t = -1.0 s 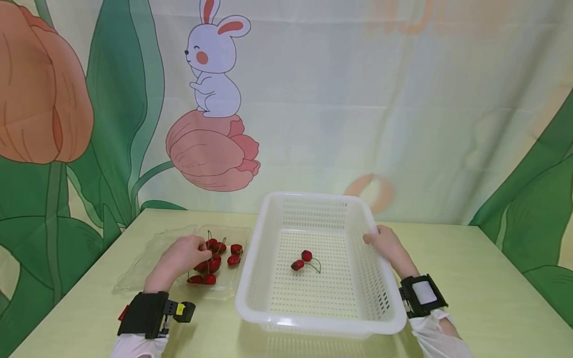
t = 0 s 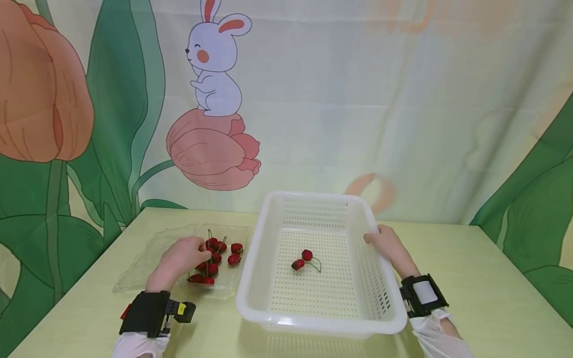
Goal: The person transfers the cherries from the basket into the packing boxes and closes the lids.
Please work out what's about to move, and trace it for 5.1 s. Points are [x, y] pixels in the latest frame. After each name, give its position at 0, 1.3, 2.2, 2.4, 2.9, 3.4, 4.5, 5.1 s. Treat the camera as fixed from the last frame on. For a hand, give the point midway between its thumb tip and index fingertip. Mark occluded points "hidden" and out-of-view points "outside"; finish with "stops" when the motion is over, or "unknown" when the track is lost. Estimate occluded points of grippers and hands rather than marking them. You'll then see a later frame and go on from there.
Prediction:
left hand: [208, 248] [209, 244] [211, 242] [213, 242] [217, 240] [225, 222] [265, 200] [285, 203]

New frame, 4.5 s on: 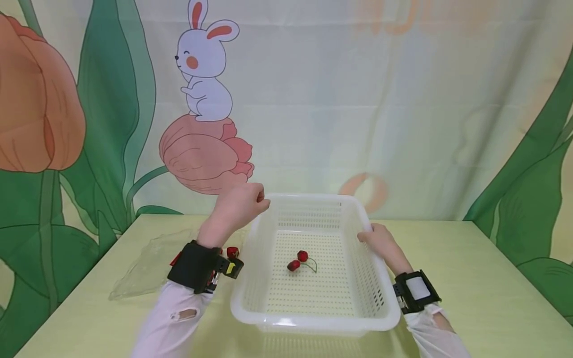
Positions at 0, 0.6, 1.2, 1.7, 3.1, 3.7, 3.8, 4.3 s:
left hand: [258, 202] [278, 205] [292, 212] [302, 217] [310, 243] [310, 251] [309, 251] [303, 255]

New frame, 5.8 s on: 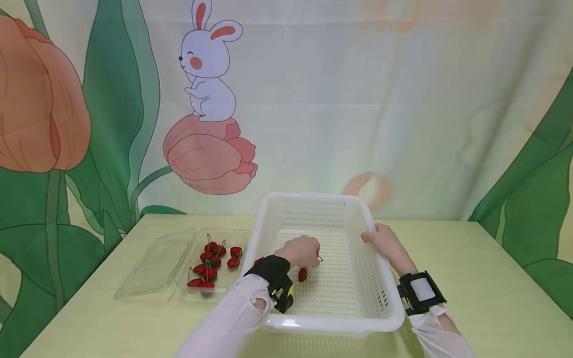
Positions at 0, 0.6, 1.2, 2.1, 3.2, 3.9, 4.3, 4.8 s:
pair of red cherries: [304, 271] [310, 269] [314, 261] [318, 254] [318, 234] [300, 223] [289, 218] [268, 214]
left hand: [304, 253] [308, 250] [311, 241] [314, 234] [310, 217] [296, 206] [285, 203] [265, 199]

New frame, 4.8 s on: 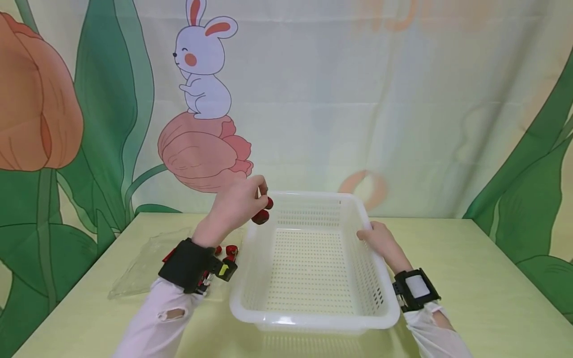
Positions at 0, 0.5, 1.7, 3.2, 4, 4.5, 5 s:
pair of red cherries: [263, 211] [242, 215] [229, 251] [225, 272] [222, 276] stops
left hand: [261, 196] [243, 199] [228, 231] [229, 251] [227, 257] [224, 253] [232, 245]

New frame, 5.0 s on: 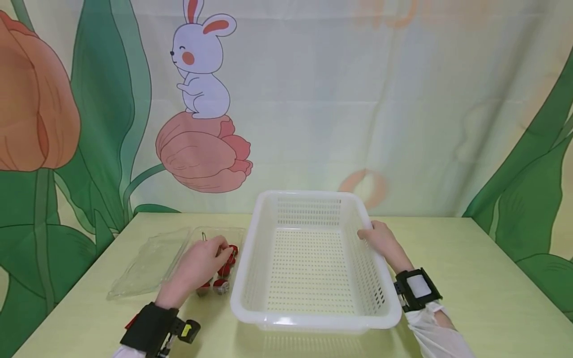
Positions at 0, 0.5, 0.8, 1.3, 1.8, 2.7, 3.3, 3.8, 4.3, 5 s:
white plastic basket: [312, 260] [312, 260] [312, 260] [313, 261] [313, 261] [314, 262] [314, 261] [314, 261] [336, 261] [365, 265]
left hand: [231, 246] [247, 246] [248, 247] [248, 246] [247, 245] [246, 246] [245, 245] [247, 246] [265, 247] [290, 250]
right hand: [347, 227] [347, 226] [347, 227] [346, 227] [346, 225] [350, 203] [334, 193] [312, 192] [301, 199] [295, 220]

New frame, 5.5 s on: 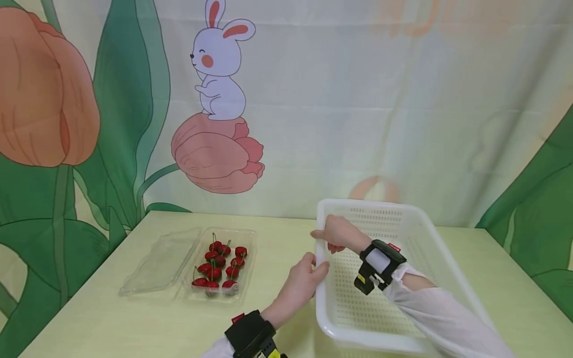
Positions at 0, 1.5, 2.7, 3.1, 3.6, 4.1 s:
white plastic basket: [394, 274] [414, 273] [446, 271] [459, 270] [470, 269] [474, 269]
clear plastic clamshell box: [192, 265] [192, 265] [219, 261] [232, 258] [242, 257] [252, 255]
left hand: [315, 255] [242, 267] [266, 270] [277, 270] [287, 268] [297, 266]
right hand: [308, 233] [326, 225] [353, 225] [361, 222] [369, 223] [373, 220]

